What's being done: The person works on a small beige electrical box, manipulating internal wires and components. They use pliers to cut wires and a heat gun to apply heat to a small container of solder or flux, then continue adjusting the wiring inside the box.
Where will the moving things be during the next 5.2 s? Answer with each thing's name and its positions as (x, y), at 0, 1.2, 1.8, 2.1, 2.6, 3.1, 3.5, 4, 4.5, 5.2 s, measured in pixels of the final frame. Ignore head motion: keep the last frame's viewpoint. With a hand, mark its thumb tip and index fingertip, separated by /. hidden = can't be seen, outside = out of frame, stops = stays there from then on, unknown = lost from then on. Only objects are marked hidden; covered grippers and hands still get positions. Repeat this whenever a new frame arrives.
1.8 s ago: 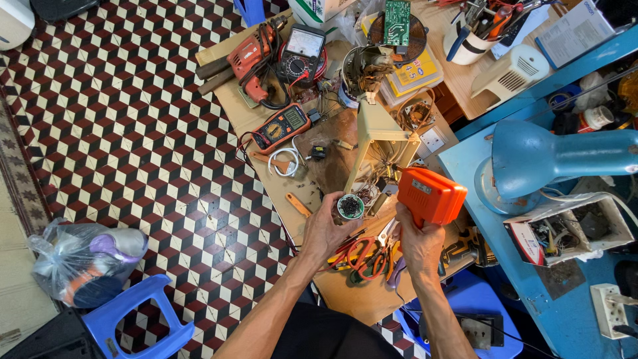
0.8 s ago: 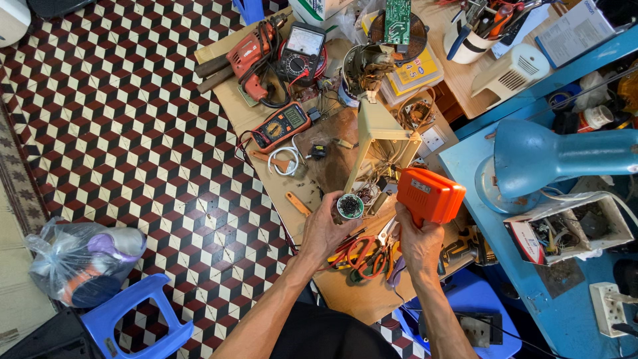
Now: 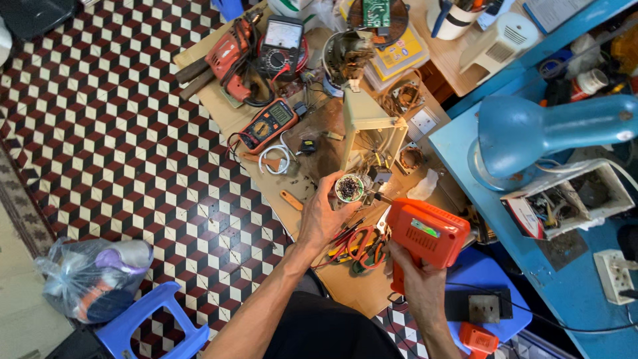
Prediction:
orange soldering gun: (425, 234) (398, 244) (399, 235) (401, 235) (407, 238) (404, 237) (405, 238) (407, 238) (407, 238) (409, 243)
small round flux tin: (349, 188) (350, 177) (350, 180) (351, 180) (354, 177) (354, 178) stops
left hand: (358, 205)/(340, 174) (351, 195)/(351, 160) (348, 194)/(352, 163) (347, 194)/(353, 163) (352, 192)/(354, 162) (355, 193)/(355, 163) (355, 195)/(356, 163) stops
right hand: (393, 243)/(390, 242) (365, 243)/(365, 240) (367, 233)/(369, 232) (368, 233)/(366, 233) (375, 236)/(374, 234) stops

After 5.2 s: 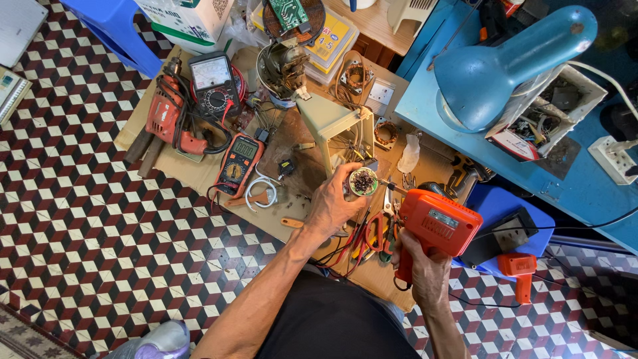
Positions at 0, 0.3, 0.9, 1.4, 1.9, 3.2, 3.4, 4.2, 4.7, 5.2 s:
orange soldering gun: (438, 223) (438, 224) (438, 221) (435, 224) (431, 222) (429, 224) (430, 225) (435, 219) (423, 202) (407, 185)
small round flux tin: (363, 182) (363, 181) (364, 180) (363, 181) (361, 180) (361, 182) (361, 182) (361, 180) (348, 195) (348, 192)
left hand: (367, 196)/(357, 167) (368, 196)/(356, 166) (369, 196)/(358, 165) (368, 195)/(357, 164) (366, 195)/(354, 164) (368, 198)/(357, 167) (368, 197)/(358, 167) (369, 197)/(357, 166) (355, 210)/(343, 181) (354, 210)/(343, 178)
right hand: (405, 233)/(403, 231) (405, 234)/(403, 234) (406, 231)/(402, 232) (404, 235)/(401, 236) (400, 234)/(398, 233) (400, 239)/(396, 235) (399, 239)/(397, 232) (406, 231)/(403, 226) (392, 215)/(389, 207) (378, 197)/(375, 199)

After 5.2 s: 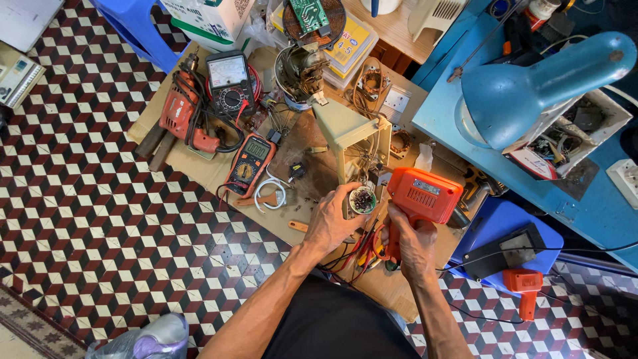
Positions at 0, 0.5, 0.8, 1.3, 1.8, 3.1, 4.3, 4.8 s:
orange soldering gun: (423, 197) (419, 195) (421, 195) (422, 194) (422, 194) (421, 193) (422, 195) (449, 225)
right hand: (392, 208)/(388, 209) (389, 204)/(389, 206) (391, 205)/(391, 204) (391, 204)/(391, 204) (392, 204)/(391, 204) (392, 203)/(392, 205) (392, 205)/(392, 205) (416, 233)/(415, 228)

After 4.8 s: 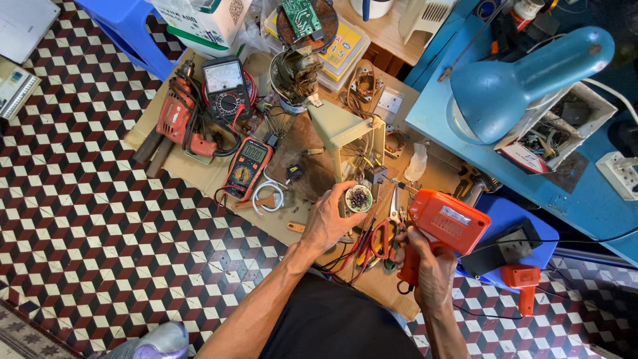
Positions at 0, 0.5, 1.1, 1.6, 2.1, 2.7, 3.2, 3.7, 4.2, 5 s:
orange soldering gun: (446, 223) (472, 247) outside outside hidden hidden hidden hidden hidden hidden
small round flux tin: (358, 198) (374, 205) (582, 197) (572, 191) stops
left hand: (364, 215)/(355, 185) (379, 219)/(369, 189) (585, 212)/(596, 181) (576, 199)/(595, 164) (396, 186)/(387, 181) (355, 175)/(355, 167) (358, 161)/(360, 154) (360, 158)/(360, 153) (357, 154)/(360, 155) (355, 154)/(358, 158)
right hand: (413, 233)/(412, 227) (438, 247)/(434, 243) outside/(612, 282) outside/(622, 246) unknown

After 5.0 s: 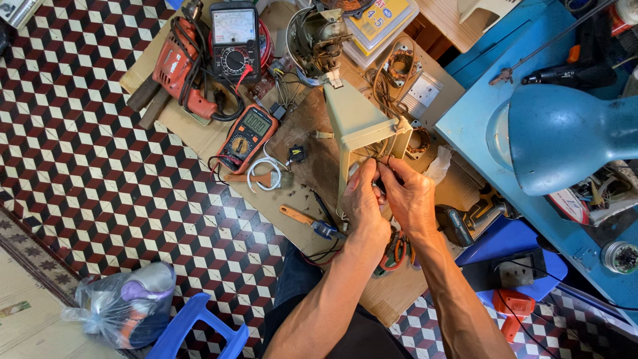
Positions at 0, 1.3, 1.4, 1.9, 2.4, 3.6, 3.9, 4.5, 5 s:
bundle of thin appliance wires: (376, 157) (379, 163) (378, 161) (378, 155) (367, 147) (377, 152) (379, 149) (375, 148) (374, 144)
left hand: (370, 161)/(372, 164) (369, 163)/(369, 173) (368, 163)/(368, 171) (362, 155)/(359, 141) (345, 117)/(347, 111) (359, 141)/(360, 140) (364, 140)/(363, 141) (359, 136)/(362, 138) (358, 138)/(366, 138)
right hand: (381, 168)/(381, 160) (385, 178)/(393, 163) (385, 174)/(393, 164) (392, 166)/(391, 161) (386, 163)/(381, 159) (387, 166)/(388, 164) (386, 164)/(389, 162) (385, 164)/(389, 159) (379, 160)/(375, 156)

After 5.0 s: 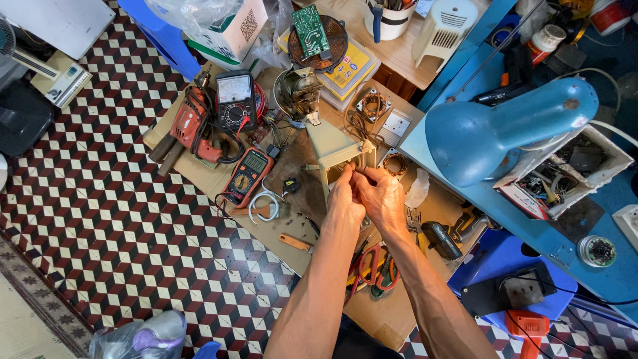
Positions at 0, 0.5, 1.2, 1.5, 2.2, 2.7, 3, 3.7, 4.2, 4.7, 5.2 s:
left hand: (345, 166)/(353, 166) (347, 169)/(355, 166) (350, 167)/(356, 167) (350, 168)/(356, 168) (358, 176)/(360, 167) (354, 172)/(357, 169) (353, 169)/(354, 168) (341, 159)/(348, 161) (345, 164)/(353, 164) stops

